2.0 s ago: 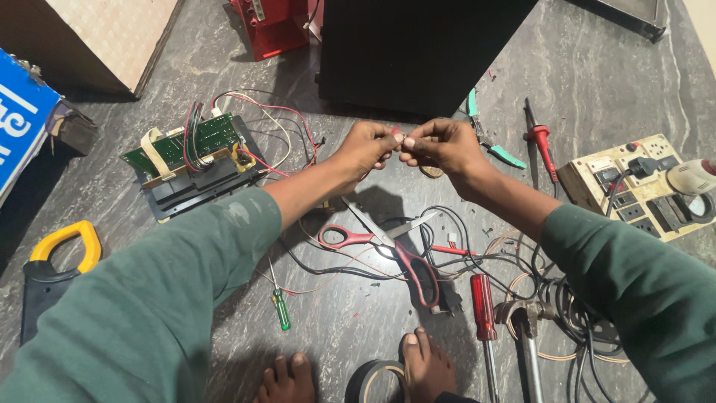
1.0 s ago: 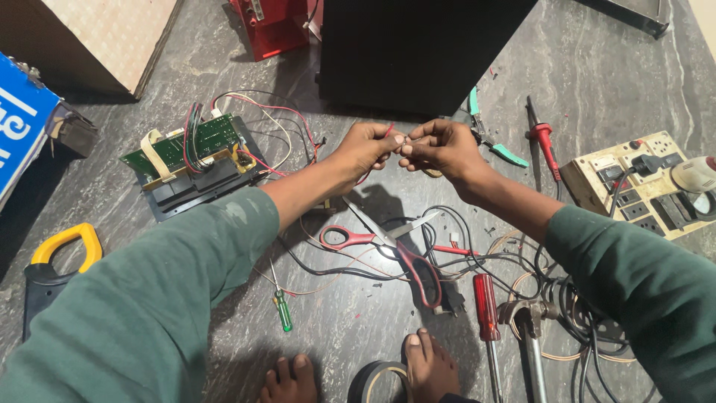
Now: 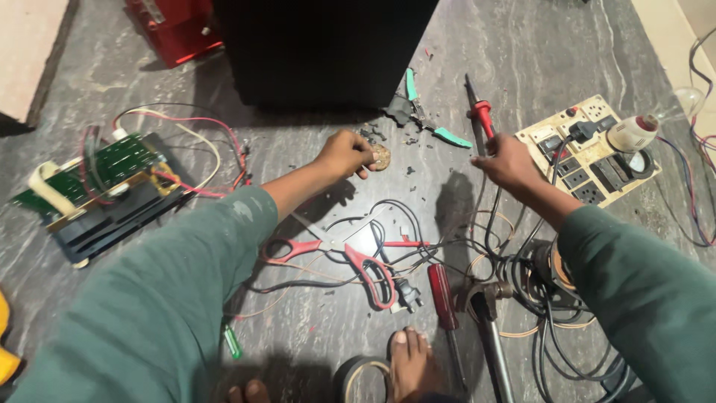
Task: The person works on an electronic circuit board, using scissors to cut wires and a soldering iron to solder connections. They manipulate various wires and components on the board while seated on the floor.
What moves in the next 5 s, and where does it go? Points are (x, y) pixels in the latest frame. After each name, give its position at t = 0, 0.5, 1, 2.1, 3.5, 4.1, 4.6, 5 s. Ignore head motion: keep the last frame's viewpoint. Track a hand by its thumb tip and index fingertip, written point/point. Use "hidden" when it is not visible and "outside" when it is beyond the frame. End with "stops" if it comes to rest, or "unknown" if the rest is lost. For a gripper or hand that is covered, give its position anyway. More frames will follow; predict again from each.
red-handled soldering iron: (483, 115) (483, 108) (496, 98) (433, 171) (435, 163) (431, 182) (417, 188) (412, 188)
thin red wire: (349, 160) (328, 180) (324, 186) (274, 214) (276, 214) stops
left hand: (374, 156)/(372, 160) (387, 181)/(387, 180) (374, 189)/(375, 191) (350, 199)/(348, 192) stops
right hand: (470, 160)/(486, 154) (473, 133)/(488, 143) (502, 112)/(498, 134) (444, 180)/(455, 179) (453, 178)/(455, 168) (447, 199)/(457, 189) (429, 200)/(441, 194) (424, 199)/(433, 192)

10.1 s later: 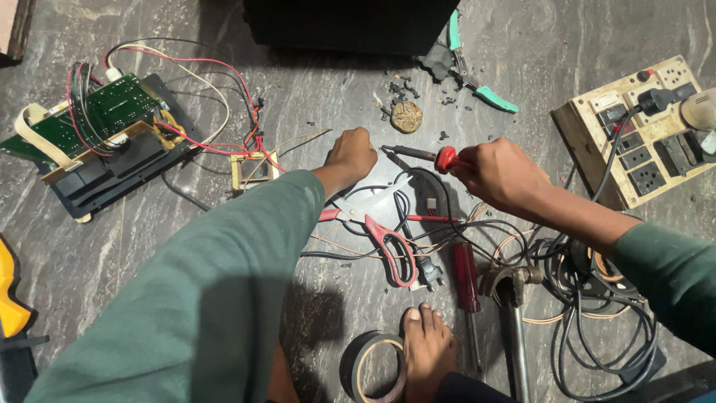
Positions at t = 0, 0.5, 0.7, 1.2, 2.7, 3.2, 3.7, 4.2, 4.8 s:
red-handled soldering iron: (444, 159) (438, 161) (438, 157) (438, 157) (437, 157) (444, 158) (438, 156) (450, 146) (461, 143)
thin red wire: (282, 170) (286, 171) (286, 170) (286, 171) (289, 174) (297, 177) (305, 177) (302, 177) (297, 176)
right hand: (453, 171)/(463, 169) (448, 171)/(458, 170) (449, 170)/(460, 169) (447, 168)/(458, 169) (445, 168)/(460, 169) (453, 169)/(468, 172) (447, 168)/(461, 170) (458, 157)/(475, 164) (468, 153)/(486, 158)

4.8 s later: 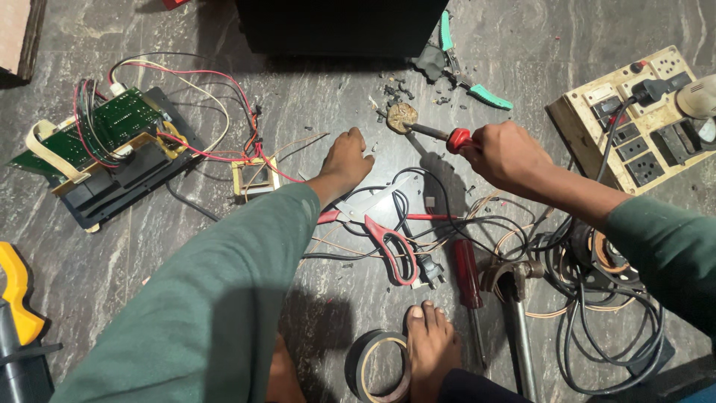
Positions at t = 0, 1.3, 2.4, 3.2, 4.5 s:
red-handled soldering iron: (456, 140) (434, 152) (483, 159) (522, 157) (532, 97)
right hand: (464, 150)/(483, 154) (442, 161)/(455, 163) (491, 167)/(508, 172) (528, 170)/(540, 171) (478, 140)/(466, 104)

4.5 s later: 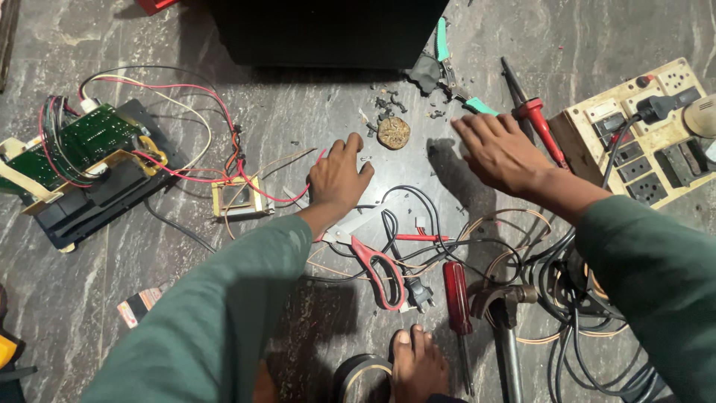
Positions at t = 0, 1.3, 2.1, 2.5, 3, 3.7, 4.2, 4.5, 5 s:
red-handled scissors: (346, 238) (346, 238) (346, 238) (346, 238) (346, 238) (346, 238) (346, 238) (345, 236) (392, 185)
thin red wire: (296, 196) (320, 170) (303, 188) (308, 186) (306, 174) (331, 168) (331, 145) (330, 157) (290, 135)
left hand: (368, 166)/(357, 152) (323, 176)/(309, 161) (271, 230)/(286, 216) (302, 150)/(294, 152) (306, 150)/(307, 148) (330, 168)/(329, 167) (325, 148)/(322, 145) (326, 162)/(324, 161) (287, 137)/(284, 139)
right hand: (471, 159)/(460, 121) (344, 187)/(338, 163) (340, 179)/(335, 189) (315, 169)/(321, 176) (304, 169)/(309, 175) (461, 165)/(454, 134) (378, 192)/(390, 177) (363, 276)/(375, 254) (437, 204)/(434, 185)

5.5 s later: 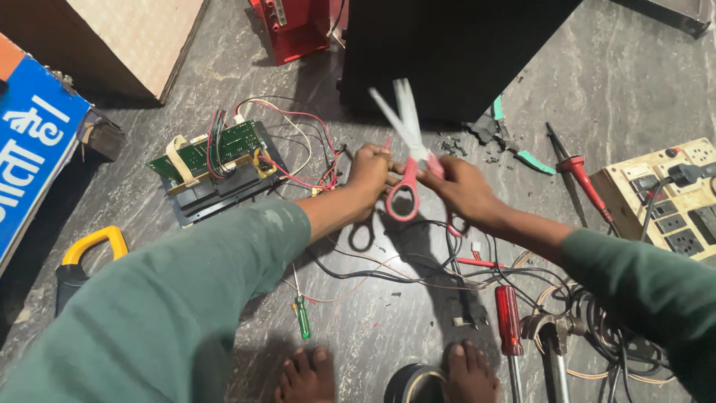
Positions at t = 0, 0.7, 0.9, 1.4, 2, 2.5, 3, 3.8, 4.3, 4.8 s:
red-handled scissors: (418, 153) (404, 139) (408, 136) (416, 141) (415, 161) (409, 155) (414, 132) (420, 145) (416, 141) (426, 133)
thin red wire: (387, 146) (393, 138) (392, 135) (393, 131) (386, 128) (380, 132) (374, 119) (380, 117) (375, 117) (379, 113)
left hand: (388, 152)/(391, 151) (391, 151)/(387, 143) (392, 142)/(385, 140) (388, 139)/(390, 140) (382, 129)/(387, 131) (379, 128)/(384, 125) (381, 113)/(384, 129) (380, 119)/(387, 116) (382, 112)/(385, 116) (384, 113)/(388, 117)
right hand: (421, 174)/(436, 183) (395, 182)/(411, 169) (392, 192)/(417, 160) (417, 184)/(423, 163) (419, 184)/(430, 197) (412, 187)/(420, 191) (446, 163)/(444, 141) (419, 183)/(446, 155) (415, 180)/(435, 160) (423, 176)/(448, 152)

